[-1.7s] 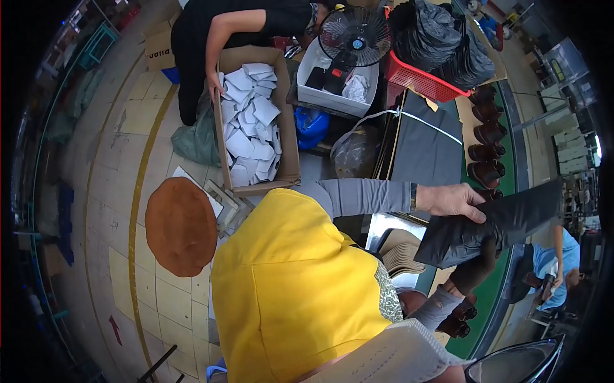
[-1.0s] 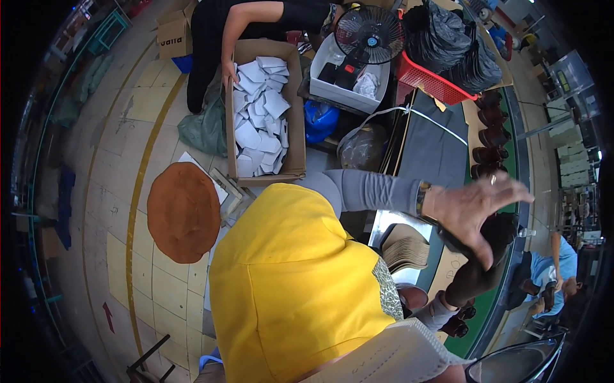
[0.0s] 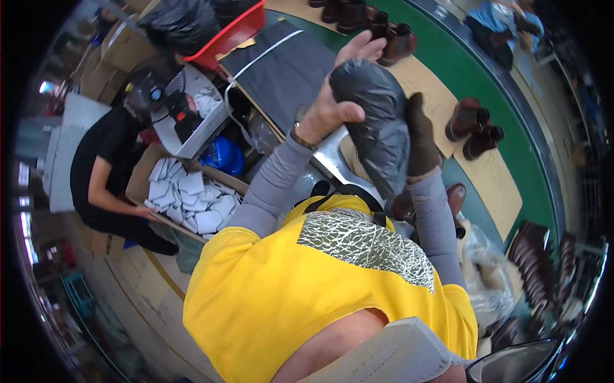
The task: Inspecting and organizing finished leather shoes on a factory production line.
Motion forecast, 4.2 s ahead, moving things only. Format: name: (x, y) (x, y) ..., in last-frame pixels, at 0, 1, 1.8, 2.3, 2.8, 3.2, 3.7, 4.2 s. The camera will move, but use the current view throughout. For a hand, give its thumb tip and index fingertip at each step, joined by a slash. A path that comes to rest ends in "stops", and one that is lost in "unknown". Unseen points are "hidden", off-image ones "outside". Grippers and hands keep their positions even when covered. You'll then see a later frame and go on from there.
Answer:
black paper-wrapped shoe insert: (376, 120) (484, 187) (456, 262) hidden hidden hidden hidden hidden
brown leather ankle boot: (454, 201) (454, 201) (457, 214) (452, 212) (477, 191) (472, 183) (443, 182) (486, 159)
left hand: (363, 114)/(361, 32) (501, 150)/(492, 149) (433, 247)/(439, 243) (419, 246)/(438, 243) (478, 165)/(520, 137) (452, 178)/(527, 143) (419, 190)/(512, 169) (493, 106)/(524, 93)
right hand: (402, 95)/(370, 93) (476, 201)/(503, 205) (471, 266)/(472, 270) (437, 231)/(444, 232) (428, 227)/(448, 216) (437, 200)/(457, 183) (434, 158)/(451, 150) (462, 214)/(476, 213)

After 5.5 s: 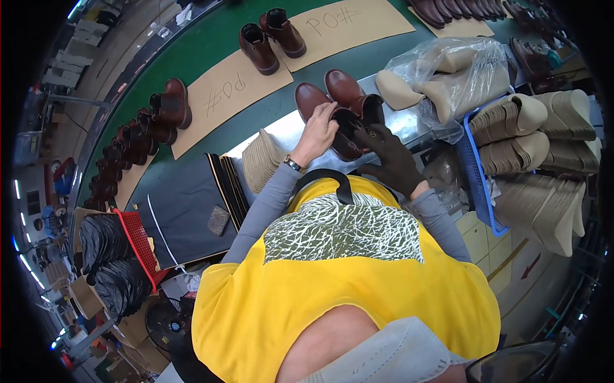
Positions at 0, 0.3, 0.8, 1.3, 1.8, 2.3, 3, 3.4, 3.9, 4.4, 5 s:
brown leather ankle boot: (353, 98) (363, 115) (361, 116) (357, 111) (351, 98) (376, 63) (331, 21) stops
brown leather ankle boot: (328, 119) (327, 126) (329, 125) (328, 129) (324, 119) (336, 54) (306, 26) stops
brown boot with white insert: (427, 12) (427, 12) (427, 12) (427, 12) (427, 12) (427, 12) (427, 12) (422, 6) (416, 7) outside (359, 10)
brown leather ankle boot: outside outside outside outside outside outside outside (436, 1) outside (399, 3) (390, 15)
left hand: (333, 121)/(331, 103) (360, 110)/(352, 100) (356, 110)/(352, 101) (356, 107)/(344, 96) (331, 127)/(314, 117) (321, 125)/(301, 115) (319, 157)/(297, 137) (317, 167)/(294, 144) (320, 159)/(300, 135) (319, 156)/(303, 128) (326, 154)/(313, 129)
right hand: (367, 164)/(369, 124) (369, 111)/(366, 97) (364, 114)/(357, 105) (369, 114)/(372, 93) (355, 171)/(348, 146) (346, 15)/(355, 20) outside outside outside outside (397, 12)/(399, 11)

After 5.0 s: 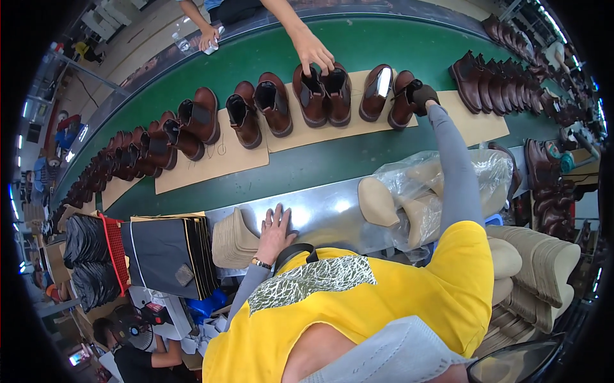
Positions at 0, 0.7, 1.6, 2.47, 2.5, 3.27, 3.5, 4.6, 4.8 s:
brown leather ankle boot: (403, 100) (371, 154) (346, 176) (397, 95) (397, 94) (389, 85) stops
brown leather ankle boot: (485, 86) (485, 86) (485, 86) (485, 86) (485, 86) (485, 86) (485, 86) (478, 71) (479, 68)
left hand: (293, 237)/(286, 211) (293, 226)/(287, 201) (302, 192)/(289, 162) (301, 234)/(291, 206) (301, 233)/(292, 205) (304, 235)/(288, 209) (305, 237)/(289, 211) (297, 254)/(280, 225) (302, 250)/(284, 222)
right hand: (412, 96)/(415, 93) (399, 133)/(397, 120) (389, 157)/(384, 137) (394, 101)/(412, 96) (386, 105)/(410, 95) (394, 72)/(394, 64) (393, 74)/(392, 68) (474, 81)/(476, 71) (477, 78)/(478, 73)

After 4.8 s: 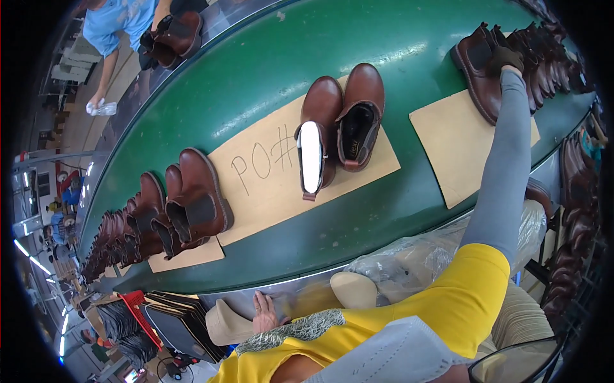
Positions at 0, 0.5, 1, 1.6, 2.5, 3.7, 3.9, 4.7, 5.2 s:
brown leather ankle boot: (480, 74) (474, 94) (288, 362) (241, 346) (246, 336) (211, 375) stops
brown leather ankle boot: (501, 53) (498, 69) (333, 359) (275, 335) (284, 317) (262, 324) stops
tan cardboard shoe insert: hidden hidden hidden (214, 326) (214, 326) (218, 323) (215, 326) (165, 352) (175, 330)
left hand: (288, 319)/(266, 296) (280, 317)/(264, 296) (246, 331)/(228, 314) (253, 324)/(249, 315) (256, 305)/(259, 299) (217, 333)/(215, 327) (212, 334)/(211, 328) (175, 364)/(169, 361) (191, 342)/(182, 338)
right hand: (494, 63)/(495, 53) (489, 68)/(491, 62) (338, 335)/(326, 325) (278, 339)/(277, 329) (285, 321)/(280, 317) (221, 340)/(219, 305) (223, 336)/(212, 312) (226, 342)/(207, 338) (205, 347)/(199, 350)

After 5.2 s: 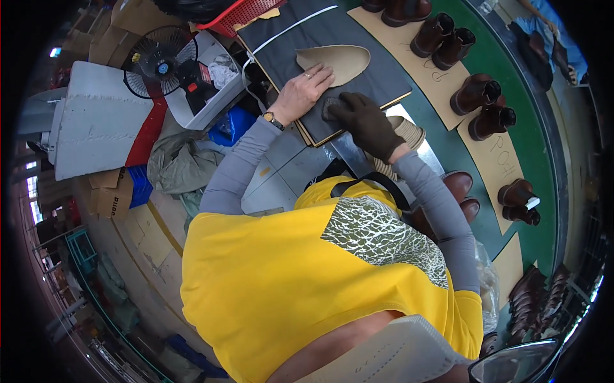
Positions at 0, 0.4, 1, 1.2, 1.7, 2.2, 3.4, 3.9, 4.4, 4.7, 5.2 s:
tan cardboard shoe insert: (336, 63) (336, 67) (339, 65) (338, 65) (344, 35) (343, 34) (494, 186) (510, 145) (500, 164) (490, 144) (492, 223)
black tissue paper sheet: (321, 57) (321, 57) (321, 57) (321, 55) (353, 51) (358, 50) (489, 185) (510, 166) (496, 160) (484, 139) (492, 223)
small gray weight block: (334, 109) (347, 107) (355, 111) (351, 98) (345, 106) stops
left hand: (318, 89)/(331, 76) (332, 112)/(332, 86) (338, 119)/(334, 86) (335, 100)/(331, 84) (328, 30)/(328, 29) (335, 49)/(335, 45) (509, 213)/(552, 156) (532, 142)/(539, 115) (501, 200)/(523, 156) (514, 127)/(517, 134) (509, 206)/(519, 199)
right hand: (348, 123)/(335, 111) (365, 117)/(347, 107) (370, 118)/(353, 107) (371, 110)/(353, 97) (344, 80)/(339, 66) (393, 65)/(394, 57) (477, 204)/(496, 182) (442, 193)/(449, 177) (471, 192)/(493, 174) (462, 193)/(514, 204) (475, 234)/(486, 229)

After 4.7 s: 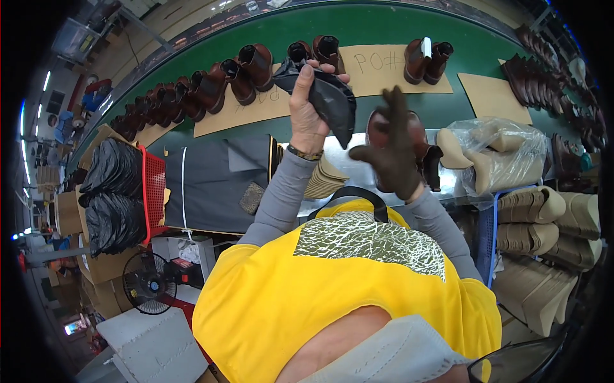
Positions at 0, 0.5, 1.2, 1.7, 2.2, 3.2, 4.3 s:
brown leather ankle boot: (381, 144) (381, 144) (395, 155) (386, 144) (393, 156) (400, 123) (391, 144)
tan cardboard shoe insert: (321, 98) (406, 120) (456, 161) (421, 185) hidden hidden hidden
black tissue paper sheet: (321, 98) (407, 120) (459, 159) (423, 183) hidden hidden hidden
left hand: (306, 70)/(320, 64) (387, 98)/(386, 83) (415, 159)/(415, 148) (423, 171)/(417, 169) (386, 143)/(388, 88) (268, 109)/(335, 41) (385, 144)/(386, 134)
right hand: (350, 149)/(389, 90) (409, 143)/(412, 128) (456, 186)/(456, 175) (417, 193)/(424, 189) (382, 170)/(375, 155) (419, 178)/(424, 142) (465, 161)/(460, 145)

